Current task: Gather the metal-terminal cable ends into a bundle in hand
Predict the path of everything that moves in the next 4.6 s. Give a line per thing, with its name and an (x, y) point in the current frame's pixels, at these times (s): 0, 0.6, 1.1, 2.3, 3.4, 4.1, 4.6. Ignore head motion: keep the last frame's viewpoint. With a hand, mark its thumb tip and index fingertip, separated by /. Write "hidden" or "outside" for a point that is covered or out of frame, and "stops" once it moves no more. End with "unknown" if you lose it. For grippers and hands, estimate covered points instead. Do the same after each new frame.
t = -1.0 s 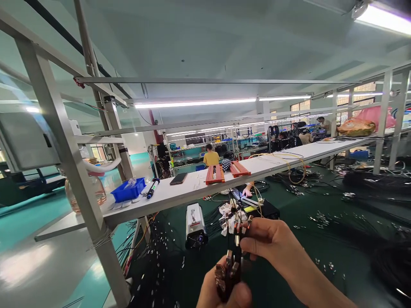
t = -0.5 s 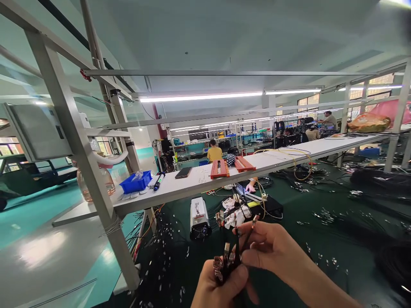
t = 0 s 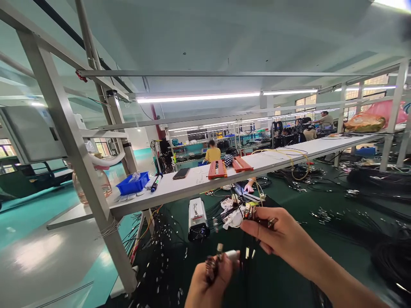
bundle of black cables with metal terminals: (222, 258) (225, 256) (223, 253) (224, 258) (225, 243) (228, 239) (215, 210)
left hand: (231, 256)/(240, 272) (246, 258)/(230, 283) (244, 256)/(241, 275) (247, 272)/(239, 285) (250, 253)/(238, 274) (248, 242)/(244, 258) (240, 216)/(232, 232)
right hand: (241, 226)/(249, 239) (235, 244)/(234, 240) (241, 232)/(234, 230) (229, 233)/(232, 244) (239, 247)/(232, 224) (247, 261)/(248, 270) (261, 265)/(266, 271)

